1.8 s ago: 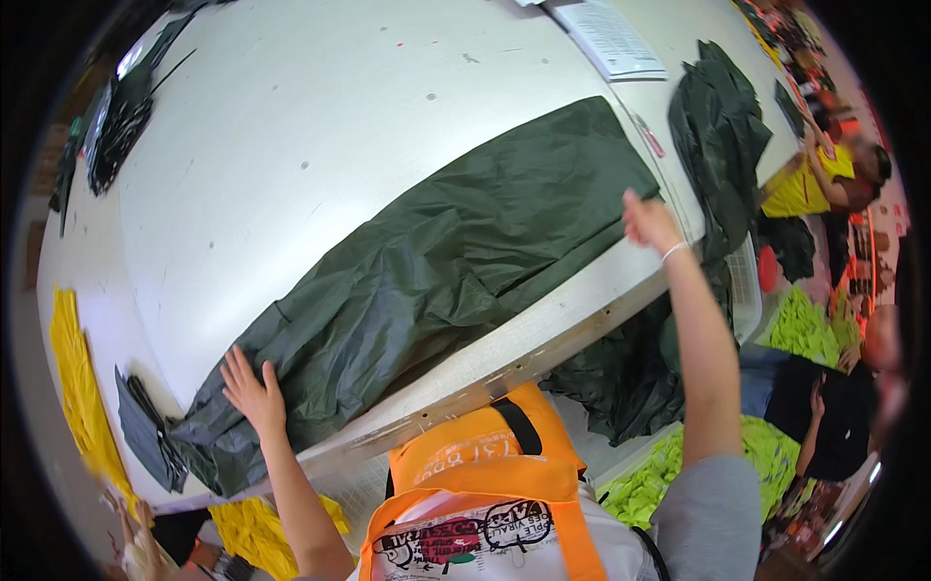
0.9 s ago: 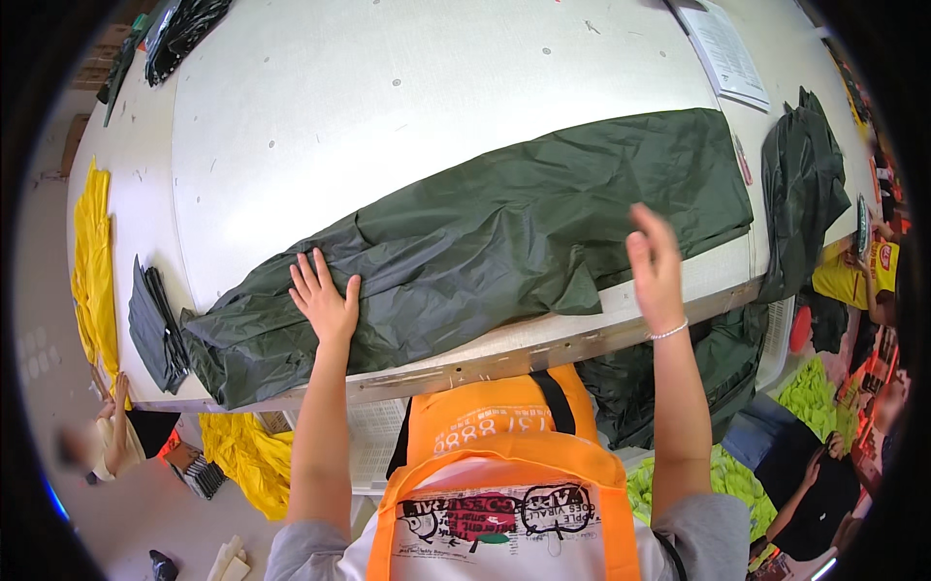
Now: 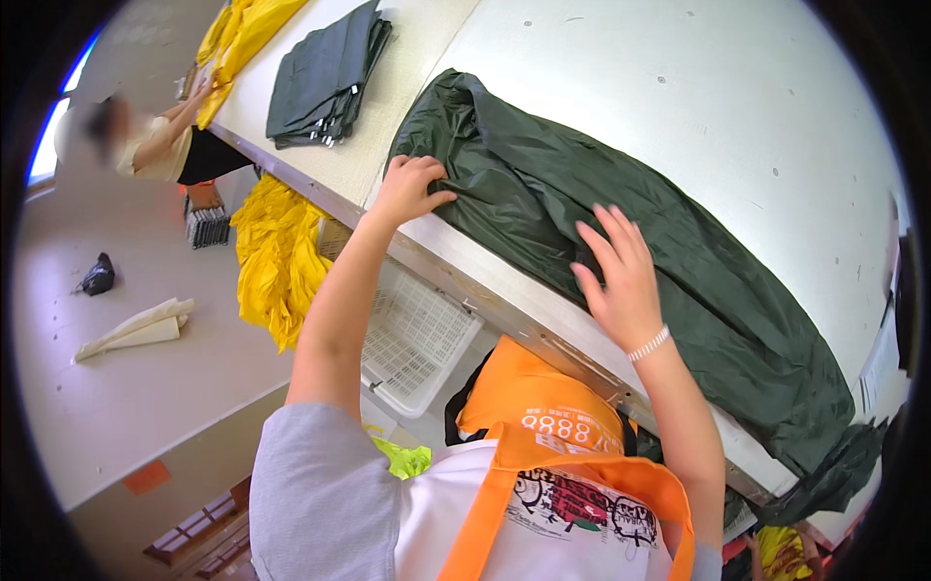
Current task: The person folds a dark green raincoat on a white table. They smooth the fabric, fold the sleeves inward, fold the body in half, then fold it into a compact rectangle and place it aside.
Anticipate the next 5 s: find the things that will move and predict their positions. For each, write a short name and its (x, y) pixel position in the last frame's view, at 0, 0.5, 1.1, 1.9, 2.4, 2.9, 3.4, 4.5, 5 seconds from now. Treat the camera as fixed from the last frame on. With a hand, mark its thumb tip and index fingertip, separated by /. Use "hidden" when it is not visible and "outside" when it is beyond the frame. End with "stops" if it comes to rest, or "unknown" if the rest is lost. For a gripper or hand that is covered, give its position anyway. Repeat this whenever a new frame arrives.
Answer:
dark green raincoat: (640, 254) (596, 212) (596, 212) (762, 347) (770, 350) (696, 276) (663, 239) (678, 245) (720, 287)
left hand: (451, 200)/(439, 178) (478, 178)/(474, 121) (455, 173)/(460, 110) (725, 353)/(755, 302) (724, 345)/(756, 296) (740, 346)/(760, 304) (734, 278)/(749, 264) (722, 305)/(739, 305) (748, 342)/(763, 342)
right hand: (583, 269)/(588, 227) (509, 234)/(528, 171) (691, 284)/(723, 254) (795, 394)/(786, 406) (771, 359)/(794, 342) (804, 408)/(798, 407) (793, 221)/(781, 198) (839, 504)/(834, 509) (721, 419)/(766, 397)

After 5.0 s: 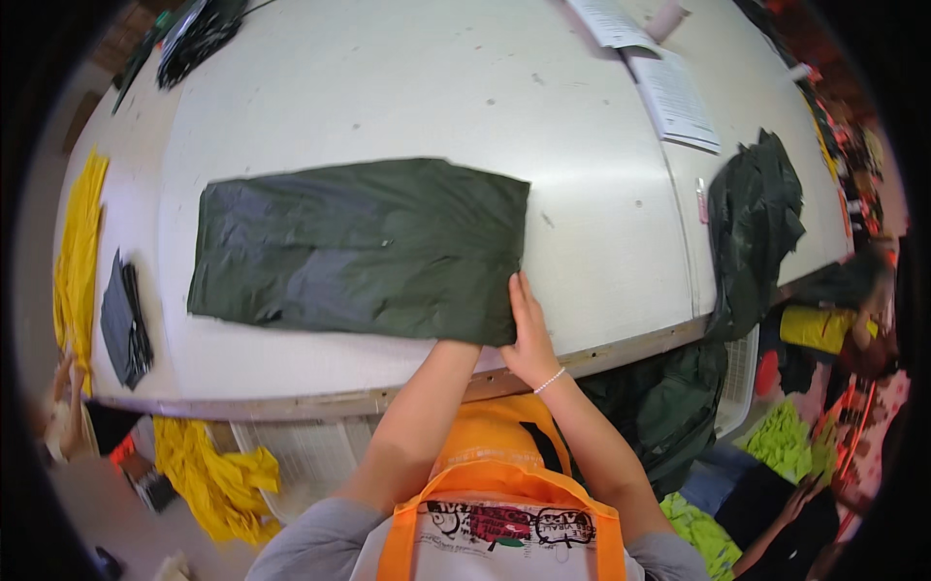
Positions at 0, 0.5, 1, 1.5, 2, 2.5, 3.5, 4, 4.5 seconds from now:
dark green raincoat: (364, 254) (351, 248) (326, 250) (286, 266) (344, 266) (327, 295) (316, 271) (272, 273) (262, 259)
left hand: (460, 256)/(484, 239) (463, 279)/(490, 265) (206, 250)/(179, 265) (167, 280)/(174, 276) (196, 317)/(208, 315) (210, 322)/(218, 316) (268, 249)/(253, 212) (229, 319)/(232, 326) (224, 280)/(223, 277)
right hand: (506, 335)/(516, 275) (514, 312)/(516, 261) (527, 317)/(509, 266) (531, 320)/(506, 266) (527, 187)/(512, 209) (539, 213)/(558, 219) (401, 323)/(395, 266) (319, 232)/(324, 208) (254, 186)/(272, 185)

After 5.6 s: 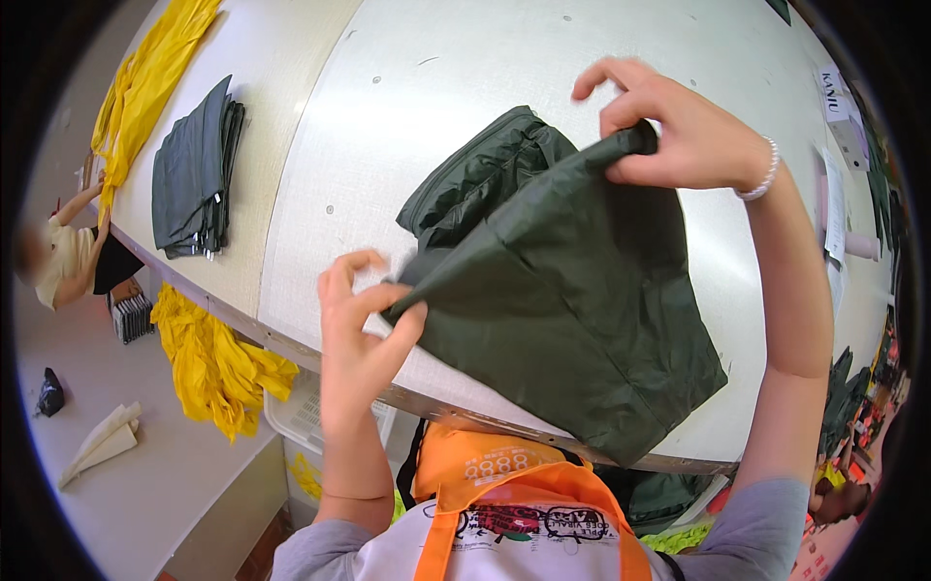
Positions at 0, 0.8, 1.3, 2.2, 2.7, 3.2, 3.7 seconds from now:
dark green raincoat: (567, 283) (551, 264) (587, 332) (614, 336) (614, 336) (614, 336) (599, 296)
left hand: (408, 294)/(405, 275) (404, 228)/(427, 249) (496, 300)/(498, 247) (510, 272)/(530, 223) (543, 331)/(578, 292) (422, 284)/(472, 258) (624, 395)/(645, 349)
right hand: (607, 159)/(613, 143) (537, 124)/(557, 137) (524, 176)/(539, 156) (705, 340)/(720, 327) (658, 423)/(696, 411) (614, 424)/(633, 396) (684, 409)/(697, 399)

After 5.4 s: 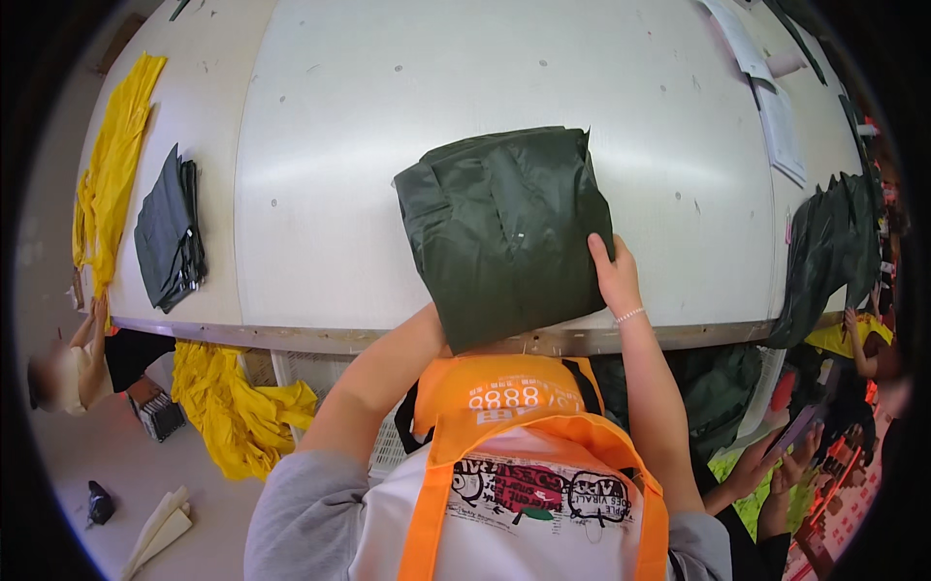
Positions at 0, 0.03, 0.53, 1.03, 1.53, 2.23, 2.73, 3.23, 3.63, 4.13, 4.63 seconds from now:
dark green raincoat: (509, 232) (510, 236) (509, 244) (513, 227) (524, 215) (513, 218) (513, 219) (507, 280) (509, 275) (443, 177) (444, 174)
left hand: (487, 246)/(510, 246) (488, 246)/(510, 247) (407, 258)/(402, 251) (435, 145)/(440, 152) (434, 299)/(442, 293) (462, 161)/(457, 168) (456, 213)/(444, 219) (454, 333)/(440, 310) (475, 354)/(430, 312) (485, 276)/(474, 243) (211, 209)/(189, 207)
right hand: (589, 239)/(596, 239) (591, 238)/(597, 241) (579, 260)/(597, 259) (577, 136)/(567, 140) (589, 321)/(583, 310) (584, 169)/(580, 191) (565, 218)/(611, 208) (567, 288)/(617, 265) (549, 303)/(615, 258) (420, 250)/(425, 183) (447, 242)/(443, 176)

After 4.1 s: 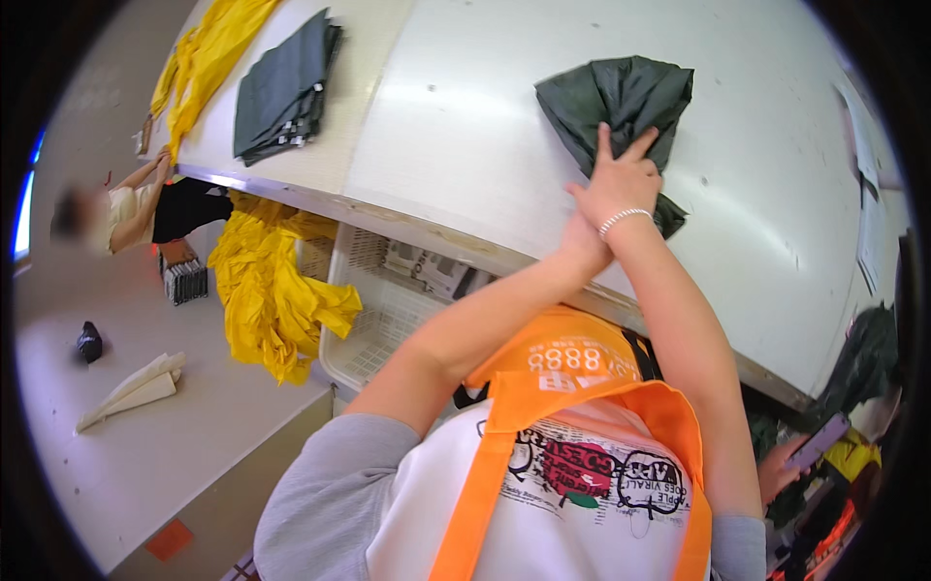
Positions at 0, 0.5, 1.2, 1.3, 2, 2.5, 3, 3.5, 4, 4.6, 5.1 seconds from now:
dark green raincoat: (618, 131) (615, 130) (729, 210) (744, 251) (654, 291) (641, 253) (666, 240) (671, 252) (675, 254) (659, 248) (618, 208)
dark green storage pouch: (282, 87) (277, 86) (597, 138) (625, 164) (659, 151) (669, 162) (665, 146) (638, 148) (726, 174) (698, 165) (660, 134)
left hand: (627, 233)/(628, 200) (344, 79)/(320, 69) (590, 243)/(601, 218) (611, 237)/(620, 217) (641, 178)/(637, 178) (573, 196)/(575, 174) (610, 276)/(598, 270) (674, 215)/(680, 189) (634, 235)/(672, 191) (599, 252)/(615, 205) (623, 221)/(624, 213)
right hand: (576, 184)/(603, 128) (595, 191)/(615, 131) (716, 233)/(730, 223) (728, 275)/(743, 263) (651, 377)/(675, 334) (644, 301)/(667, 262) (657, 266)/(669, 249) (648, 283)/(662, 228) (700, 241)/(709, 233) (697, 204)/(713, 192) (658, 200)/(657, 189)

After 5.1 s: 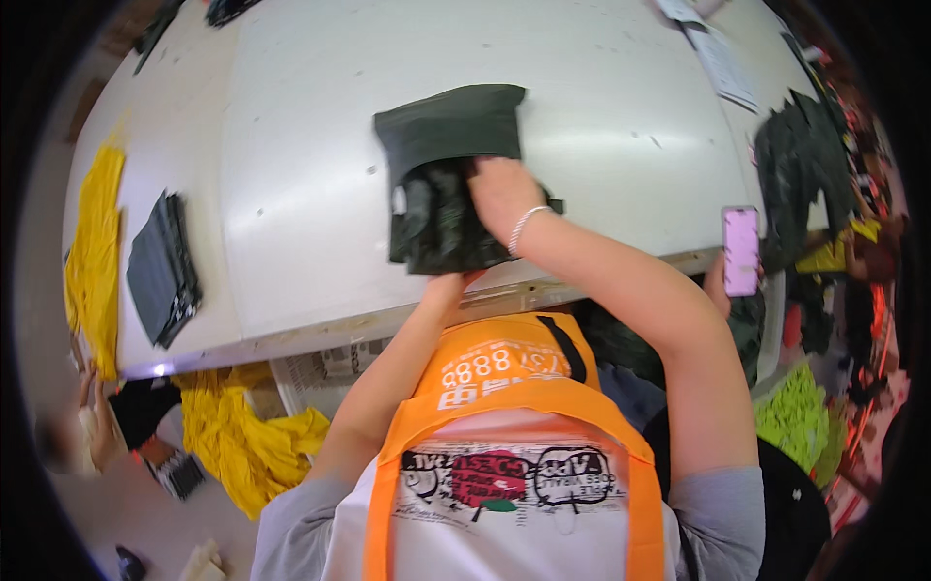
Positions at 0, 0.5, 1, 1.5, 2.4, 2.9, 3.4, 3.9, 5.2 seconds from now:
dark green raincoat: (444, 218) (440, 221) (470, 216) (464, 230) (467, 216) (468, 220) (454, 195) (476, 159) (477, 224)
dark green storage pouch: (451, 128) (447, 121) (458, 129) (463, 143) (445, 133) (443, 136) (431, 119) (438, 106) (458, 157)
left hand: (459, 225)/(462, 216) (464, 238)/(465, 224) (464, 227)/(465, 209) (460, 240)/(462, 226) (455, 235)/(468, 227) (453, 231)/(465, 223) (464, 249)/(467, 240) (460, 182)/(495, 136) (499, 245)/(506, 236)
right hand: (473, 188)/(469, 179) (437, 151)/(438, 154) (443, 127)/(449, 110) (437, 153)/(444, 131) (400, 183)/(409, 172) (671, 38)/(694, 14) (503, 218)/(491, 214) (489, 214)/(485, 212) (556, 241)/(573, 231)

